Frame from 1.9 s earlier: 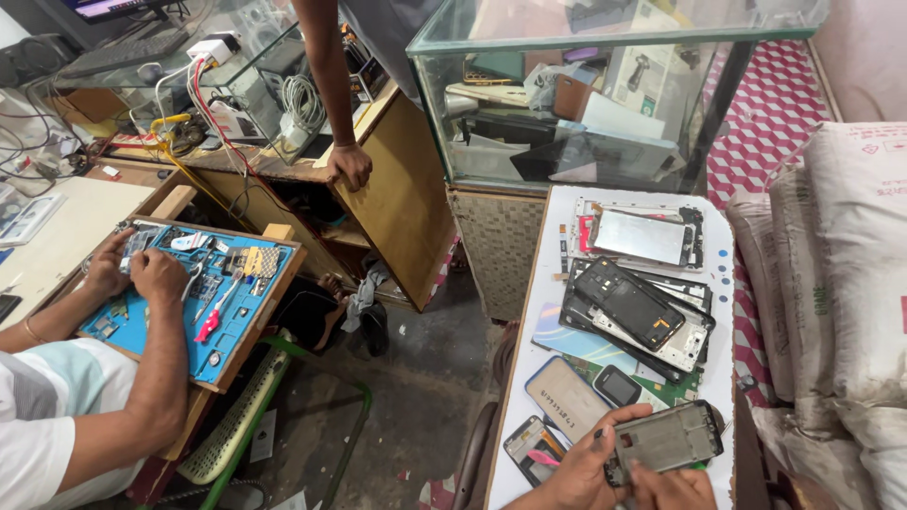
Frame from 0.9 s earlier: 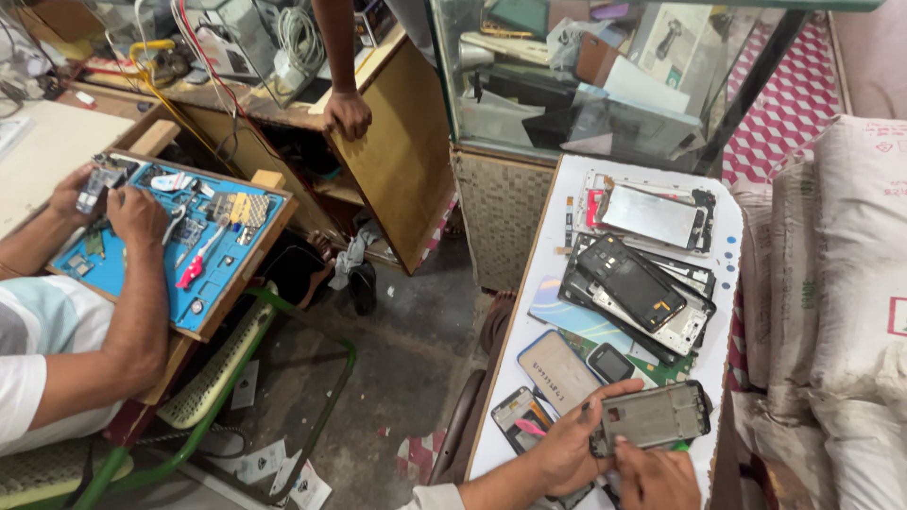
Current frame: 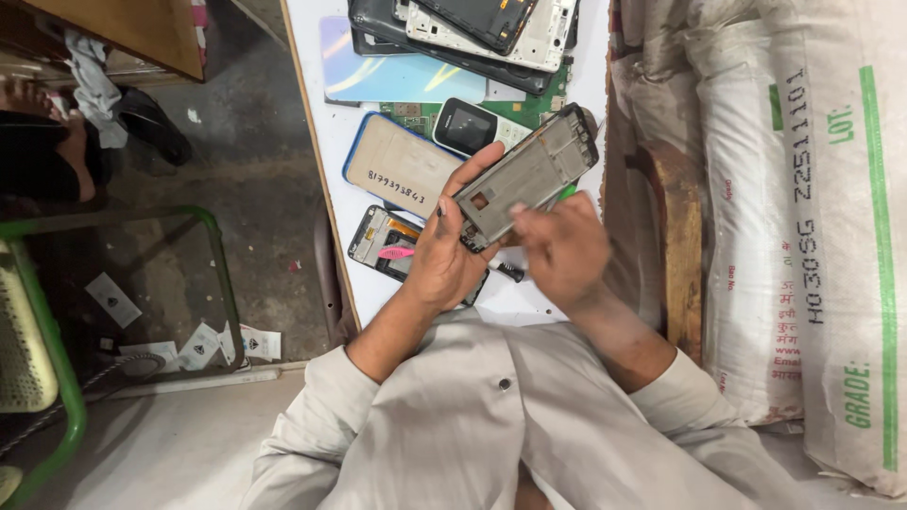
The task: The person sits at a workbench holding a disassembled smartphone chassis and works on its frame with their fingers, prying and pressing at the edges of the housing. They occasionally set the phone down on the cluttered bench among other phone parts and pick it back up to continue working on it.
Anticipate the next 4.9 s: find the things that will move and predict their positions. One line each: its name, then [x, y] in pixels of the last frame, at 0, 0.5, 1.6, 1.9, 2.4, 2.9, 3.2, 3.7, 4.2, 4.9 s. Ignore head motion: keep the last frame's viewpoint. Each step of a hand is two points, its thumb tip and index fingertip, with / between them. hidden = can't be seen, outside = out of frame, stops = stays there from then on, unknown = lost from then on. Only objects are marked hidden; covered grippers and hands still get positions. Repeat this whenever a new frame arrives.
grey smartphone chassis frame: [524, 177] [478, 160] [476, 147] [477, 142] [476, 142] [477, 143] [477, 144] [482, 144] [485, 142] [489, 143]
left hand: [440, 200]/[496, 152] [393, 181]/[451, 135] [402, 169]/[450, 127] [402, 163]/[452, 123] [400, 162]/[452, 123] [399, 165]/[454, 126] [401, 165]/[454, 128] [406, 165]/[458, 129] [409, 165]/[463, 125] [414, 170]/[468, 128]
right hand: [522, 214]/[522, 206] [491, 180]/[489, 172] [498, 164]/[501, 162] [497, 159]/[499, 158] [487, 167]/[492, 165] [479, 173]/[484, 171] [481, 174]/[485, 172] [481, 176]/[485, 172] [487, 181]/[483, 178] [507, 164]/[506, 163]

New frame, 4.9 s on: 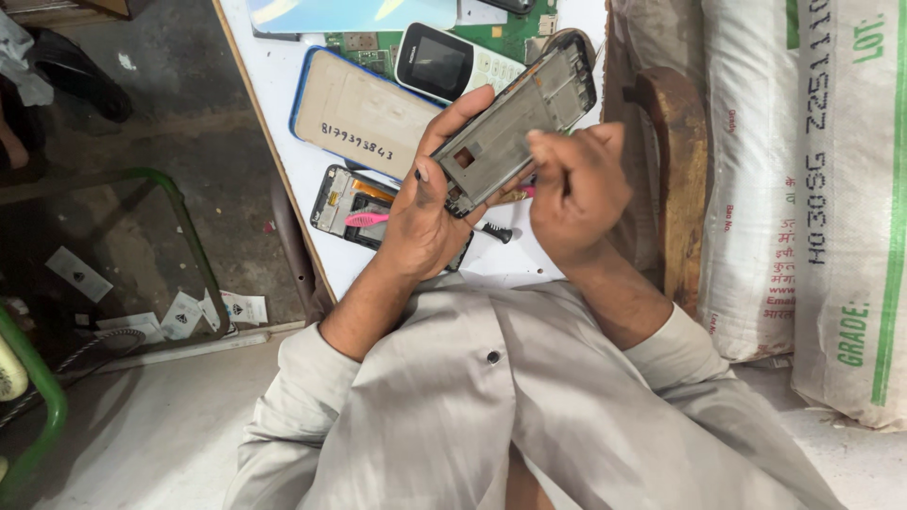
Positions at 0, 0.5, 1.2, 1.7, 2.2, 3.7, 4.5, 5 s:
grey smartphone chassis frame: [513, 123] [511, 132] [511, 144] [514, 153] [505, 158] [513, 142] stops
left hand: [415, 168]/[482, 99] [422, 175]/[480, 108] [427, 186]/[480, 119] [431, 189]/[483, 127] [421, 194]/[476, 130] [437, 186]/[488, 125] [446, 183]/[494, 126] [450, 185]/[501, 129]
right hand: [530, 145]/[531, 146] [529, 146]/[532, 135] [541, 136]/[549, 129] [505, 172]/[521, 155] [518, 163]/[530, 144] [523, 150]/[529, 141] [505, 160]/[517, 150] [505, 166]/[515, 152]

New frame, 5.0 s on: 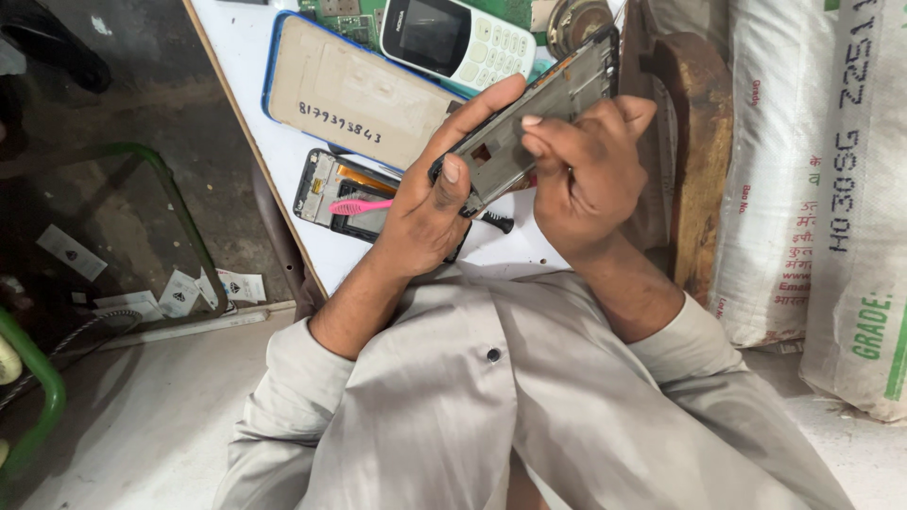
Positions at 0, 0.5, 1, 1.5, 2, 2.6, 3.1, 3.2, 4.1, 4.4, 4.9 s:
thin metal pry blade: hidden hidden hidden hidden hidden hidden hidden hidden [545, 92] [521, 122] [554, 77]
left hand: [448, 169]/[506, 101] [450, 172]/[508, 103] [445, 170]/[504, 102] [442, 169]/[504, 91] [438, 160]/[507, 84] [437, 156]/[503, 82] [427, 152]/[495, 78] [426, 154]/[496, 77] [418, 156]/[488, 75] [414, 155]/[485, 75] [416, 144]/[493, 72]
right hand: [510, 144]/[523, 129] [535, 136]/[527, 131] [527, 140]/[536, 130] [537, 135]/[533, 128] [530, 137]/[531, 129] [519, 143]/[526, 135] [544, 122]/[546, 119] [505, 155]/[512, 149] [548, 118]/[563, 120] [536, 125]/[555, 139] [566, 112]/[582, 105]

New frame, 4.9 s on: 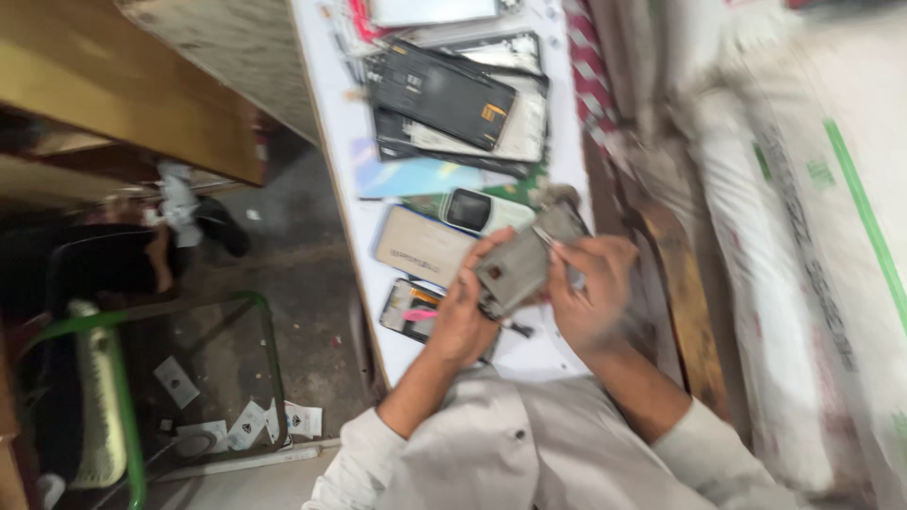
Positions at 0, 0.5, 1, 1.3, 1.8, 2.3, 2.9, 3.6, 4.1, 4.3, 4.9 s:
grey smartphone chassis frame: [529, 259] [527, 273] [526, 267] [526, 268] [528, 271] [530, 276] [527, 274] [535, 299] [505, 307] [485, 277] [491, 263]
thin metal pry blade: [543, 235] [550, 244] [547, 241] [546, 242] [549, 243] [527, 270] [567, 260] hidden hidden hidden [557, 247]
left hand: [461, 271]/[508, 234] [453, 286]/[507, 244] [456, 280]/[504, 238] [457, 281]/[504, 240] [467, 293]/[508, 250] [460, 291]/[506, 250] [456, 290]/[502, 246] [420, 342]/[491, 283] [424, 348]/[467, 291] [427, 307]/[454, 262] [439, 283]/[461, 248]
right hand: [554, 254]/[559, 249] [563, 258]/[566, 254] [556, 259]/[558, 255] [557, 260]/[560, 256] [557, 258]/[561, 255] [538, 282]/[538, 275] [590, 268]/[584, 261] [615, 276]/[622, 247] [585, 257]/[592, 233] [583, 250]/[589, 230] [571, 261]/[572, 248]

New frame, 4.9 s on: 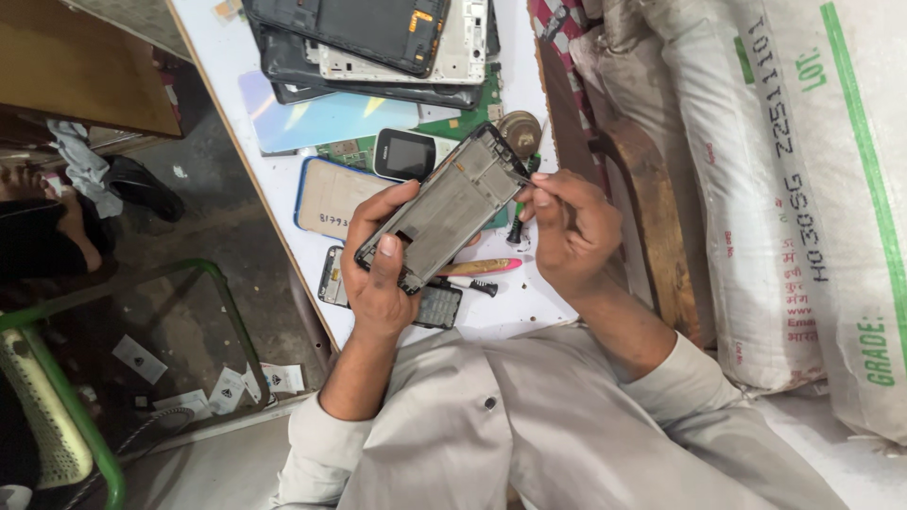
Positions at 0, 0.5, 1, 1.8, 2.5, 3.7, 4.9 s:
grey smartphone chassis frame: [446, 207] [463, 207] [468, 205] [466, 201] [467, 199] [476, 196] [482, 200]
left hand: [386, 239]/[410, 191] [407, 243]/[421, 196] [403, 235]/[424, 191] [404, 236]/[431, 187] [401, 233]/[430, 188] [433, 241]/[432, 184] [437, 243]/[442, 193]
right hand: [538, 193]/[539, 178] [556, 191]/[552, 175] [541, 198]/[536, 184] [545, 190]/[538, 180] [533, 191]/[541, 175] [542, 194]/[545, 182] [556, 179]/[545, 172]

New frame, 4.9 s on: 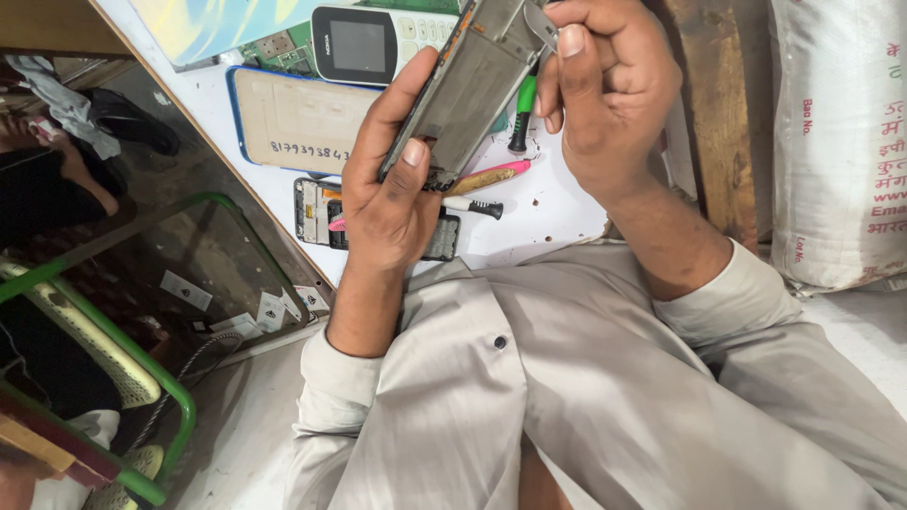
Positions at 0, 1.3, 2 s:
grey smartphone chassis frame: [475, 81] [462, 45] [504, 100]
thin metal pry blade: [540, 24] outside hidden
left hand: [421, 147]/[423, 77] [389, 88]/[422, 4] [432, 137]/[471, 53]
right hand: [576, 37]/[560, 29] [565, 7]/outside outside

